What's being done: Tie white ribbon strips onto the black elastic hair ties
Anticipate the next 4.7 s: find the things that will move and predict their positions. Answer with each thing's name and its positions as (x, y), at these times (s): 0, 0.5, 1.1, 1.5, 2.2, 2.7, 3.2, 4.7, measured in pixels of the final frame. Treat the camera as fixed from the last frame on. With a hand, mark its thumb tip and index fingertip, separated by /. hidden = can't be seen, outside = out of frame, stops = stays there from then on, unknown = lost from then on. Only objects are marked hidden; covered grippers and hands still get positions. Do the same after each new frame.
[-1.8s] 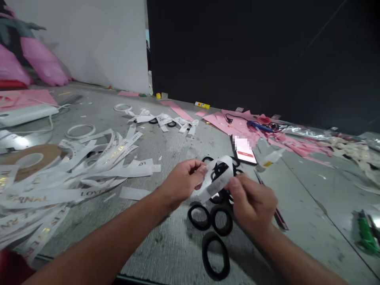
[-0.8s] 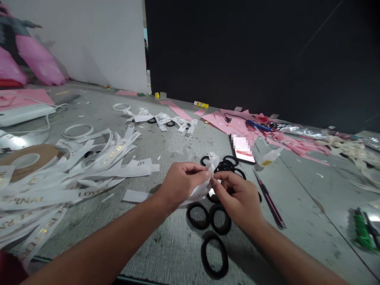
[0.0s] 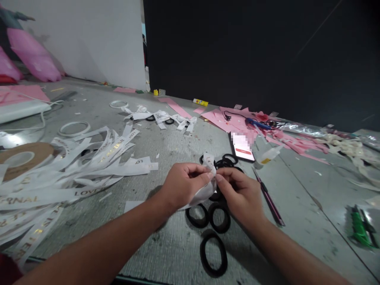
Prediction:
left hand: (215, 176)/(214, 176) (216, 173)/(216, 176) (215, 177)/(214, 180) (216, 182)/(212, 186) (216, 183)/(211, 186) (211, 176)/(207, 180) (207, 175)/(205, 179) (208, 175)/(208, 176)
right hand: (216, 176)/(214, 179) (218, 175)/(216, 180) (214, 174)/(215, 174) (217, 173)/(222, 176) (217, 177)/(217, 180) (218, 173)/(218, 176) (211, 176)/(214, 169) (214, 176)/(223, 174)

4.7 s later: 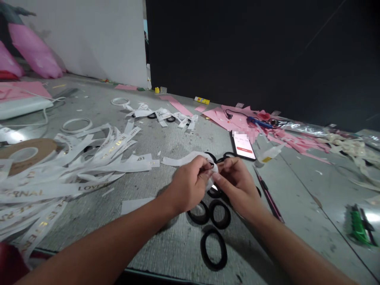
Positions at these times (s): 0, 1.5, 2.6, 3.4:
white ribbon strip with gold lettering: (211, 166) (217, 154) (215, 164) (215, 168)
left hand: (209, 171)/(209, 173) (214, 170)/(214, 167) (218, 166)/(217, 173) (219, 169)/(215, 176)
right hand: (215, 172)/(224, 171) (222, 162)/(220, 170) (220, 168)/(218, 174) (219, 172)/(218, 175)

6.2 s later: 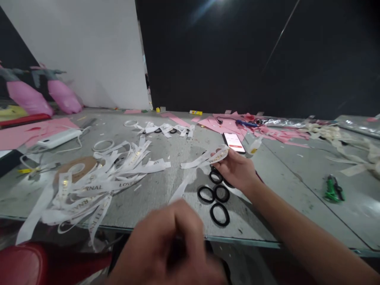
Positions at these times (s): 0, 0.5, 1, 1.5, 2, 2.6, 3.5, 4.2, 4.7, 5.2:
white ribbon strip with gold lettering: (217, 156) (226, 161) (208, 161) (209, 95) (204, 99) (206, 96) (217, 92) (214, 93) (205, 94) (209, 100)
right hand: (230, 149)/(227, 149) (239, 142)/(233, 148) (212, 166)/(209, 153) (213, 99)/(209, 110) (207, 104)/(203, 108) (202, 104)/(200, 108) (215, 95)/(215, 101) (216, 95)/(215, 103) (215, 108)/(212, 111) (224, 112)/(224, 114)

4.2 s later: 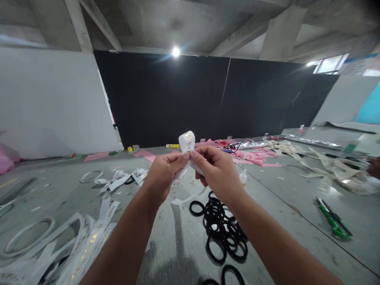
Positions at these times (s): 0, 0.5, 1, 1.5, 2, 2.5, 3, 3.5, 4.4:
white ribbon strip with gold lettering: (187, 148) (176, 147) (183, 155) (207, 168) (204, 166) (194, 161) (182, 158) (187, 157) (204, 174)
left hand: (195, 154)/(193, 165) (181, 150)/(181, 157) (190, 158)/(188, 166) (210, 172)/(201, 186) (212, 172)/(209, 178) (201, 162)/(196, 170) (192, 158)/(188, 162) (194, 159)/(186, 168) (207, 187)/(198, 193)
right hand: (190, 152)/(190, 157) (192, 165)/(189, 168) (206, 175)/(206, 175) (199, 157)/(197, 158) (200, 150)/(202, 157) (190, 177)/(187, 160) (193, 165)/(197, 171) (195, 171)/(207, 179) (200, 165)/(196, 167)

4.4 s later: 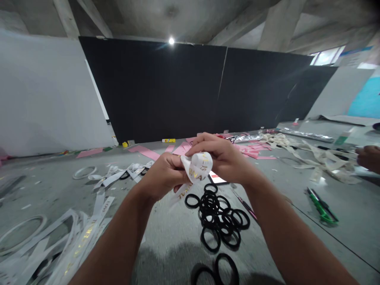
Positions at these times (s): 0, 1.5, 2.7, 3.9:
white ribbon strip with gold lettering: (198, 166) (204, 183) (186, 155) (182, 148)
left hand: (201, 179)/(191, 186) (202, 193)/(190, 198) (192, 164)/(184, 163) (184, 151)/(183, 150)
right hand: (193, 158)/(190, 160) (186, 161)/(189, 163) (187, 156)/(185, 150) (187, 150)/(191, 157)

